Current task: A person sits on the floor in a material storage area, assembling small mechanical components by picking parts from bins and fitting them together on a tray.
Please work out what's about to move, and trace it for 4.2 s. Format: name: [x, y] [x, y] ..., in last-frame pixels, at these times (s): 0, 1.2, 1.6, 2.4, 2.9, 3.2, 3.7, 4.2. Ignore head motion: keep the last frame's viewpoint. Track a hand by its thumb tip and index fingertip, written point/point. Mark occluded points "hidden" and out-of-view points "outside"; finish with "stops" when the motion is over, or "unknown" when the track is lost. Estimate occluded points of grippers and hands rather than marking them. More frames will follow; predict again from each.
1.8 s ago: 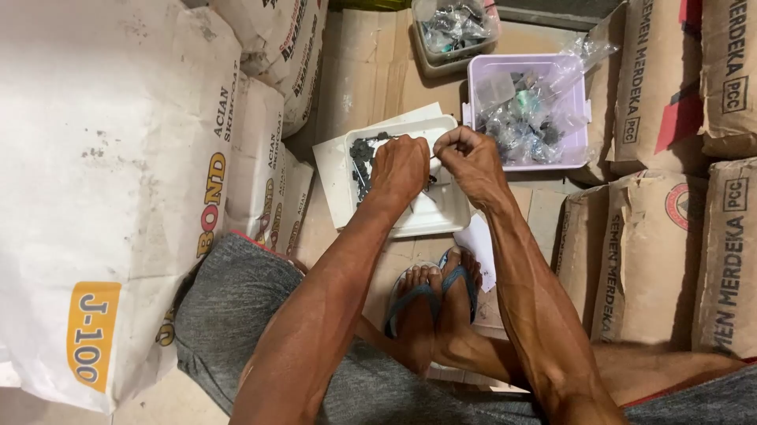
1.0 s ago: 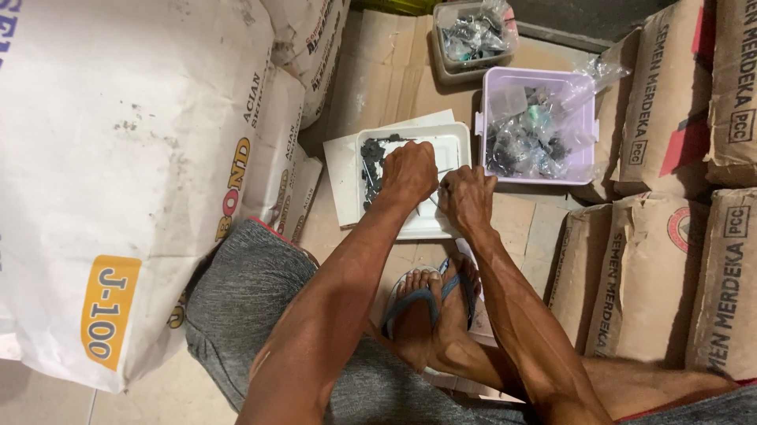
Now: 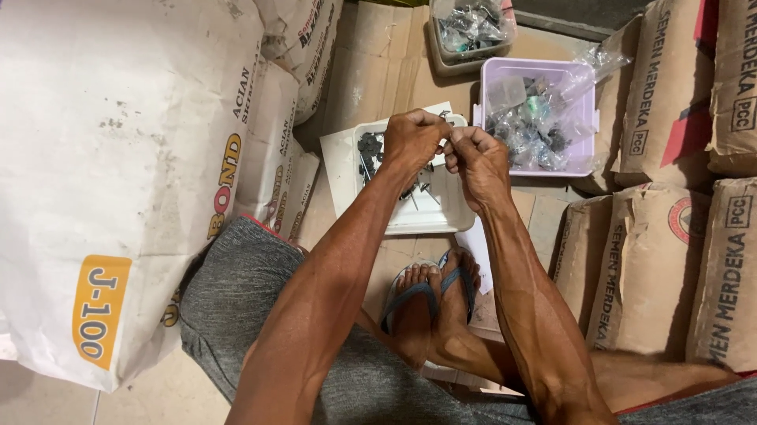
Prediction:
metal nail with black washer: hidden hidden [445, 130] [454, 120] [431, 176] hidden hidden hidden
left hand: [450, 134]/[444, 127] [409, 165]/[410, 163] [442, 118]/[442, 119] [453, 132]/[454, 136] [414, 164]/[415, 157] [411, 156]/[410, 156] [445, 132]/[446, 136] [438, 133]/[434, 140]
right hand: [455, 132]/[451, 135] [442, 175]/[440, 170] [445, 139]/[443, 136] [459, 131]/[460, 118] [440, 162]/[445, 159] [436, 198]/[434, 195] [449, 145]/[445, 144] [441, 151]/[440, 146]

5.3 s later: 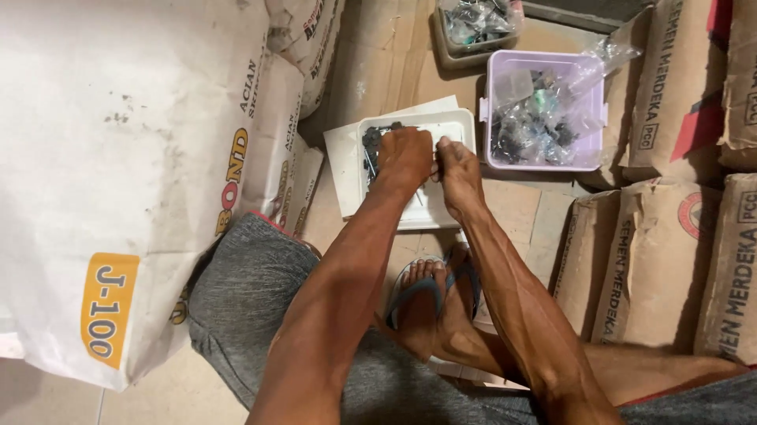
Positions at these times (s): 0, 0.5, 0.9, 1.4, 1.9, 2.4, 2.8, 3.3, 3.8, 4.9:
left hand: [416, 163]/[419, 163] [507, 142]/[507, 143] [503, 163]/[497, 155] [477, 117]/[473, 125] [431, 151]/[436, 150] [460, 151]/[462, 158] [469, 157]/[470, 171] [459, 159]/[464, 173] [464, 128]/[461, 138] [442, 137]/[440, 141]
right hand: [444, 139]/[434, 151] [437, 207]/[440, 202] [465, 198]/[468, 197] [477, 158]/[479, 157] [409, 208]/[412, 198] [490, 144]/[488, 136] [496, 141]/[492, 140] [479, 146]/[477, 143] [453, 164]/[449, 166] [477, 168]/[477, 162]

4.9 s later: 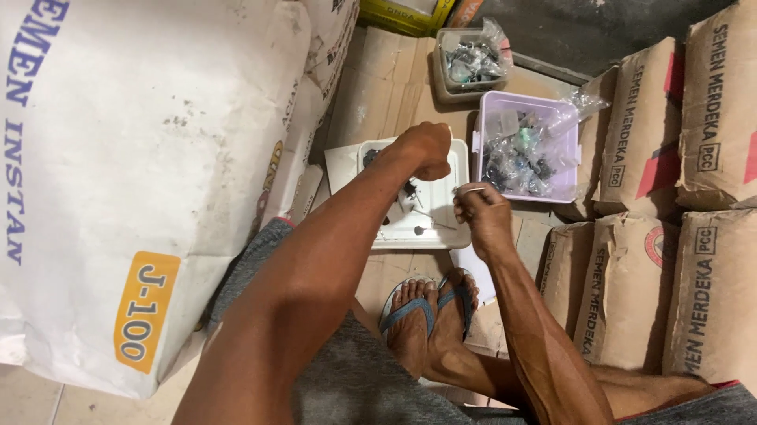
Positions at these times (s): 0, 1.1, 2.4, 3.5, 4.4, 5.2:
left hand: [435, 166]/[433, 169] [484, 172]/[478, 173] [434, 177]/[439, 174] [457, 153]/[450, 154] [482, 163]/[471, 159] [432, 176]/[433, 168]
right hand: [464, 195]/[464, 190] [492, 175]/[478, 182] [433, 212]/[429, 215] [456, 175]/[461, 164] [481, 167]/[485, 177] [460, 171]/[455, 179]

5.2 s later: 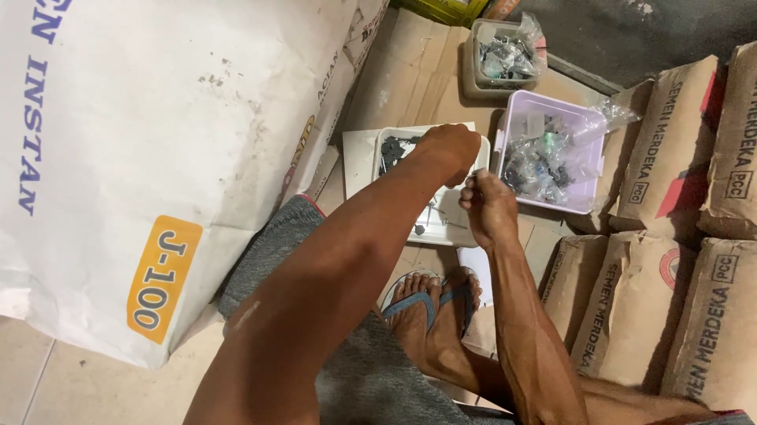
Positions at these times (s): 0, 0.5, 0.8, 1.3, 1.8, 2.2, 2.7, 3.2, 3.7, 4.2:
black rubber washer: hidden hidden [446, 186] [468, 180] [471, 180] [471, 170] [478, 171] hidden hidden hidden
black rubber washer: hidden hidden hidden hidden hidden hidden hidden hidden [444, 192] [492, 163]
left hand: [454, 172]/[455, 164] [445, 166]/[447, 166] [440, 157]/[443, 160] [444, 170]/[448, 172] [461, 174]/[458, 171] [454, 161]/[450, 167] [474, 173]/[469, 171] [454, 144]/[456, 147] [449, 151]/[448, 155] [484, 156]/[483, 163]
right hand: [484, 170]/[477, 178] [443, 193]/[444, 194] [448, 192]/[450, 195] [476, 181]/[474, 178] [477, 176]/[478, 175] [482, 172]/[478, 165] [478, 174]/[488, 166] [435, 183]/[430, 184] [451, 187]/[450, 185] [494, 167]/[491, 168]

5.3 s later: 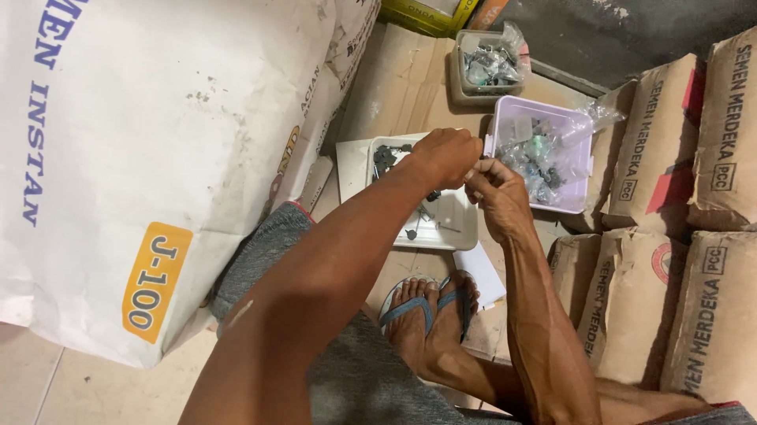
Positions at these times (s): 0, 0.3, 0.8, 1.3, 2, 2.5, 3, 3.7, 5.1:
left hand: [459, 175]/[460, 163] [460, 176]/[461, 167] [458, 158]/[457, 156] [462, 156]/[461, 158] [494, 134]/[490, 140] [501, 152]/[491, 155] [457, 164]/[458, 161] [436, 142]/[441, 142] [472, 144]/[469, 143]
right hand: [466, 174]/[469, 172] [471, 181]/[472, 180] [447, 195]/[445, 197] [448, 178]/[444, 183] [498, 158]/[495, 157] [497, 161]/[494, 159] [487, 159]/[488, 157] [404, 193]/[402, 184] [483, 151]/[482, 151]

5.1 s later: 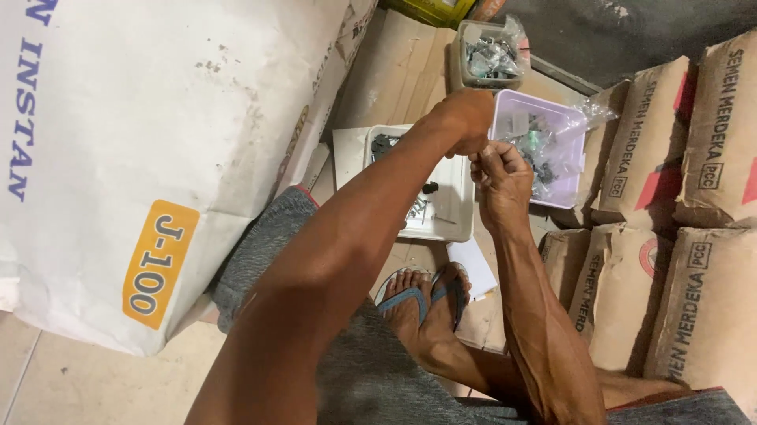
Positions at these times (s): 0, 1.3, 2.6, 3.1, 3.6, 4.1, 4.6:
metal nail with black washer: hidden [522, 155] [488, 152] hidden hidden hidden hidden
left hand: [474, 140]/[470, 139] [503, 145]/[505, 140] [478, 149]/[481, 150] [468, 157]/[472, 155] [494, 151]/[497, 145] [459, 158]/[461, 153] [481, 174]/[490, 169]
right hand: [486, 147]/[484, 147] [532, 161]/[533, 156] [494, 165]/[497, 151] [478, 166]/[479, 152] [434, 195]/[436, 185] [434, 190]/[447, 195] [497, 175]/[492, 173]

